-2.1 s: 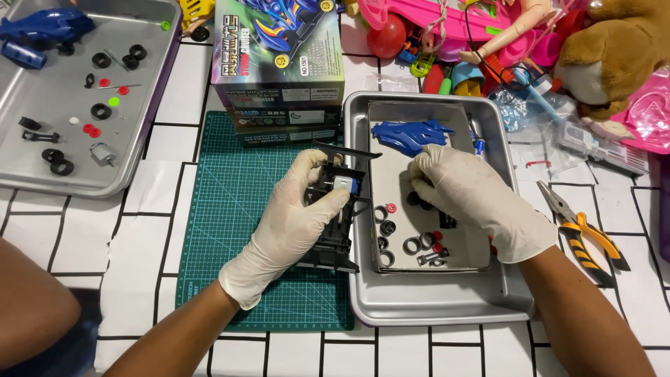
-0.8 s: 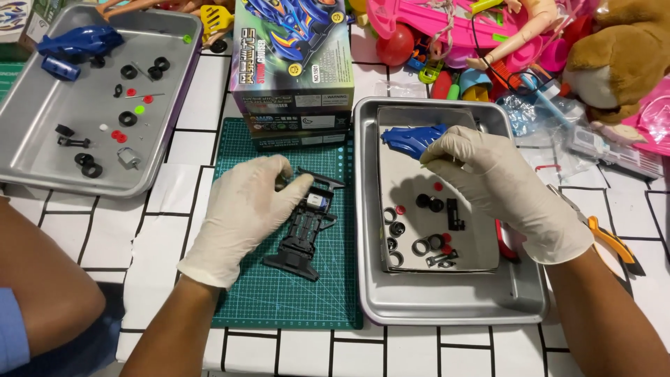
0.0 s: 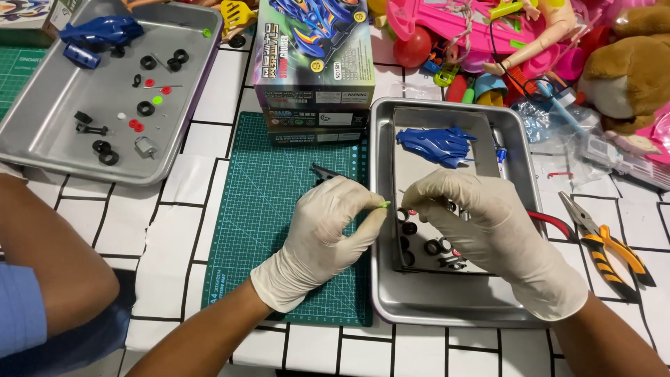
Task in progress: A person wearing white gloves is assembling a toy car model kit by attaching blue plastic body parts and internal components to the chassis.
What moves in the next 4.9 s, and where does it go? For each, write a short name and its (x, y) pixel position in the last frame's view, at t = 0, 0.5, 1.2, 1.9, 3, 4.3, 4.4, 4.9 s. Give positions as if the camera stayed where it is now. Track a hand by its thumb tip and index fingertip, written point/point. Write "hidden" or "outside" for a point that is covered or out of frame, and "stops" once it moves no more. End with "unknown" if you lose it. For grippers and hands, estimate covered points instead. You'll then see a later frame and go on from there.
black toy car chassis: (322, 176) (322, 176) (322, 176) (322, 176) (322, 176) (322, 176) (322, 176) (329, 227)
small green gear: (386, 203) (384, 203) (385, 207) hidden hidden (390, 217) (390, 216) (396, 192)
thin metal axle: hidden hidden hidden hidden (387, 222) (384, 218) (387, 216) (405, 192)
left hand: (386, 205)/(380, 204) (385, 206)/(379, 205) (386, 209)/(381, 206) (387, 219)/(385, 212) (390, 225)/(394, 204) (391, 228)/(390, 204) (392, 228)/(389, 201) (339, 177)/(337, 153)
right hand: (414, 204)/(412, 202) (407, 215)/(403, 208) (407, 211)/(397, 205) (407, 221)/(397, 214) (414, 224)/(398, 216) (403, 223)/(398, 213) (405, 219)/(403, 212) (422, 190)/(422, 180)

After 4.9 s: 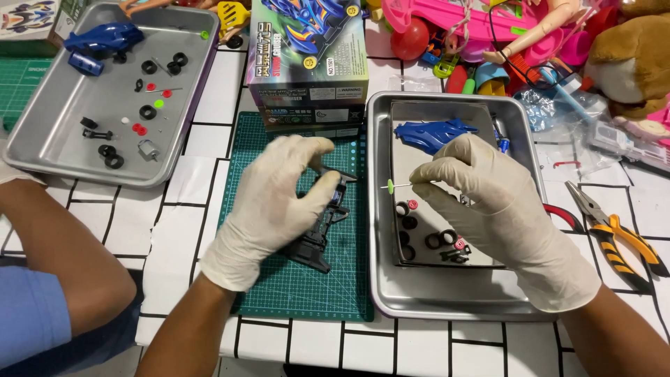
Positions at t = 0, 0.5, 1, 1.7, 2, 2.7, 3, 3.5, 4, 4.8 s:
black toy car chassis: (321, 222) (329, 212) (314, 183) (418, 188) (402, 199) (399, 205) (399, 205) (401, 205) (402, 205) (398, 201)
small green gear: (390, 186) (389, 183) (395, 172) (414, 154) (398, 166) (396, 170) (395, 170) (391, 169) (390, 169) (382, 163)
thin metal axle: (400, 185) (400, 184) (408, 173) (427, 155) (410, 167) (408, 170) (407, 170) (407, 170) (408, 170) (405, 164)
left hand: (334, 172)/(331, 148) (350, 218)/(324, 168) (336, 197)/(305, 123) (422, 176)/(400, 128) (400, 183)/(387, 145) (396, 180)/(388, 151) (399, 181)/(389, 150) (399, 182)/(389, 150) (400, 184)/(391, 154) (389, 176)/(380, 147)
right hand: (418, 183)/(416, 173) (420, 187)/(416, 180) (431, 178)/(432, 181) (445, 155)/(443, 156) (430, 170)/(427, 166) (429, 174)/(418, 170) (431, 174)/(419, 168) (429, 174)/(425, 168) (436, 172)/(426, 172) (438, 167)/(438, 161)

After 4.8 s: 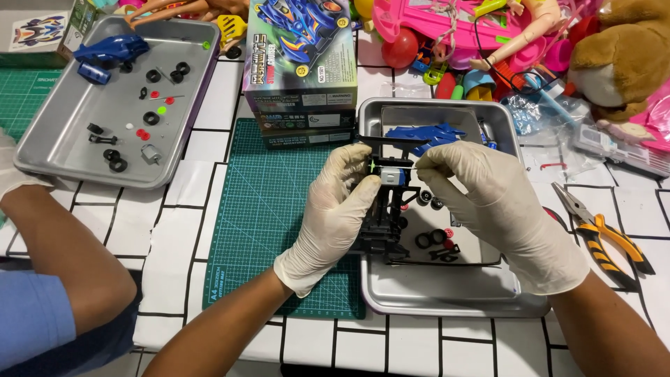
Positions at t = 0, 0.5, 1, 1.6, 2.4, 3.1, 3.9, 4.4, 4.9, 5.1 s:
black toy car chassis: (385, 201) (382, 199) (386, 201) (401, 199) (406, 197) (408, 197) (406, 195) (403, 191) (387, 193) (383, 191)
small green gear: (372, 165) (369, 163) (373, 168) (382, 170) (382, 172) (384, 171) (382, 171) (381, 165) (376, 160) (373, 158)
left hand: (377, 178)/(369, 150) (374, 173)/(362, 147) (378, 179)/(367, 156) (387, 186)/(377, 155) (370, 173)/(371, 174) (372, 173)/(370, 170) (370, 172)/(371, 181) (383, 181)/(382, 161) (372, 174)/(374, 152) (367, 171)/(367, 144)
right hand: (424, 169)/(424, 163) (422, 169)/(421, 161) (416, 171)/(418, 170) (418, 165)/(418, 138) (422, 166)/(420, 149) (423, 163)/(424, 151) (423, 161)/(425, 152) (422, 160)/(426, 156) (417, 164)/(416, 163) (418, 163)/(414, 161)

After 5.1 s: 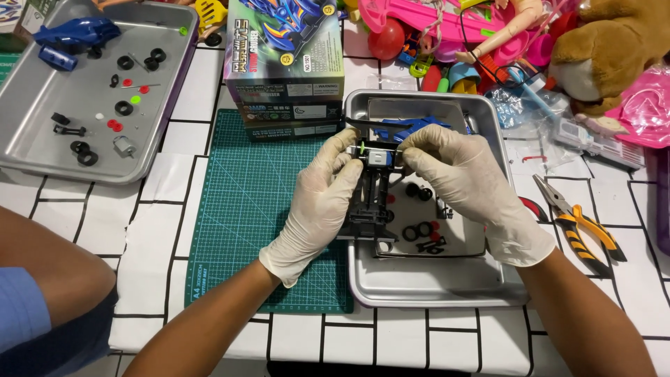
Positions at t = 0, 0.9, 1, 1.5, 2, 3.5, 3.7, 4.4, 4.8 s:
black toy car chassis: (372, 183) (358, 172) (360, 174) (368, 182) stops
small green gear: (361, 150) (348, 137) (350, 140) (360, 146) stops
thin metal axle: (376, 150) (361, 138) (363, 140) (374, 148) stops
black toy wheel: (412, 190) (423, 158) (422, 154) (405, 151) stops
left hand: (356, 162)/(355, 135) (341, 156)/(341, 126) (345, 152)/(345, 122) (353, 160)/(353, 129) stops
right hand: (406, 155)/(403, 152) (425, 175)/(415, 155) (425, 163)/(409, 152) (405, 161)/(406, 141) (405, 158)/(402, 143) stops

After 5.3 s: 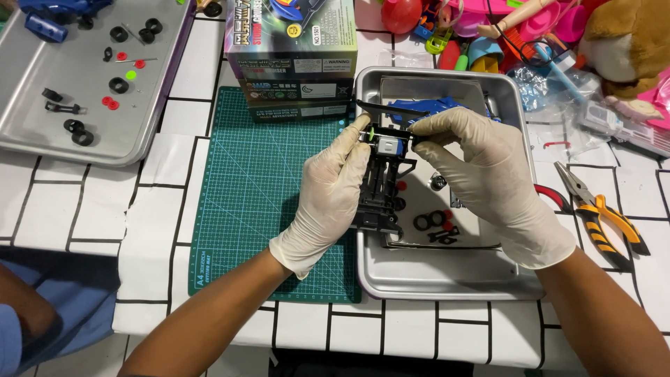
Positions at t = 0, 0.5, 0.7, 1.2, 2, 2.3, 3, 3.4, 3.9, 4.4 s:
black toy car chassis: (381, 170) (382, 172) (381, 172) (374, 163) (374, 150) (387, 141) (419, 130) (373, 96) (378, 99) (379, 100)
small green gear: (372, 135) (373, 137) (372, 137) (364, 126) (333, 123) (341, 135) (391, 168) (385, 141) (391, 145) (392, 145)
thin metal axle: (386, 136) (387, 139) (387, 139) (380, 128) (345, 111) (348, 117) (381, 156) (374, 141) (381, 145) (382, 145)
black toy wheel: (418, 141) (417, 144) (416, 144) (411, 132) (371, 96) (349, 85) (363, 132) (338, 133) (342, 140) (344, 141)
black toy wheel: (438, 181) (438, 181) (438, 181) (438, 181) (444, 160) (447, 151) (496, 84) (423, 143) (410, 146) (410, 145)
left hand: (365, 145)/(367, 117) (368, 147)/(371, 117) (368, 148)/(370, 118) (357, 139)/(358, 107) (319, 112)/(326, 122) (329, 122)/(327, 108) (374, 156)/(369, 114) (365, 144)/(365, 105) (369, 145)/(370, 117) (369, 143)/(370, 114)
right hand: (418, 145)/(416, 128) (417, 146)/(416, 131) (416, 147)/(416, 132) (429, 148)/(432, 128) (444, 154)/(427, 150) (456, 142)/(434, 148) (502, 80)/(500, 70) (418, 153)/(423, 138) (411, 153)/(411, 136) (411, 152)/(409, 136)

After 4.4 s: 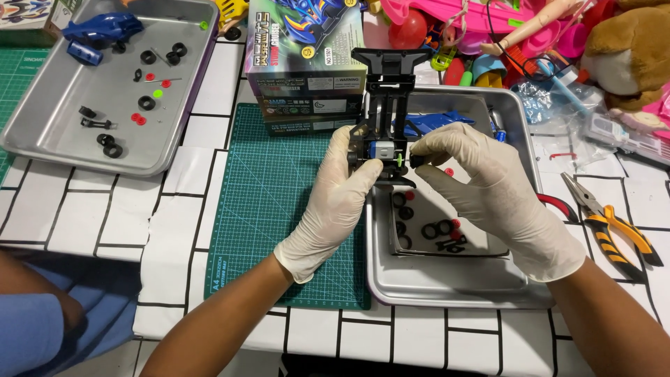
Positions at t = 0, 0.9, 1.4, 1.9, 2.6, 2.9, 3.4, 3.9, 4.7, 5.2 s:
right hand: (418, 167)/(415, 152) (414, 165)/(410, 150) (413, 169)/(413, 153) (412, 169)/(412, 153) (417, 167)/(420, 150) (428, 162)/(422, 149) (422, 167)/(424, 149) (416, 171)/(415, 154) (417, 169)/(418, 150) (439, 158)/(435, 169)

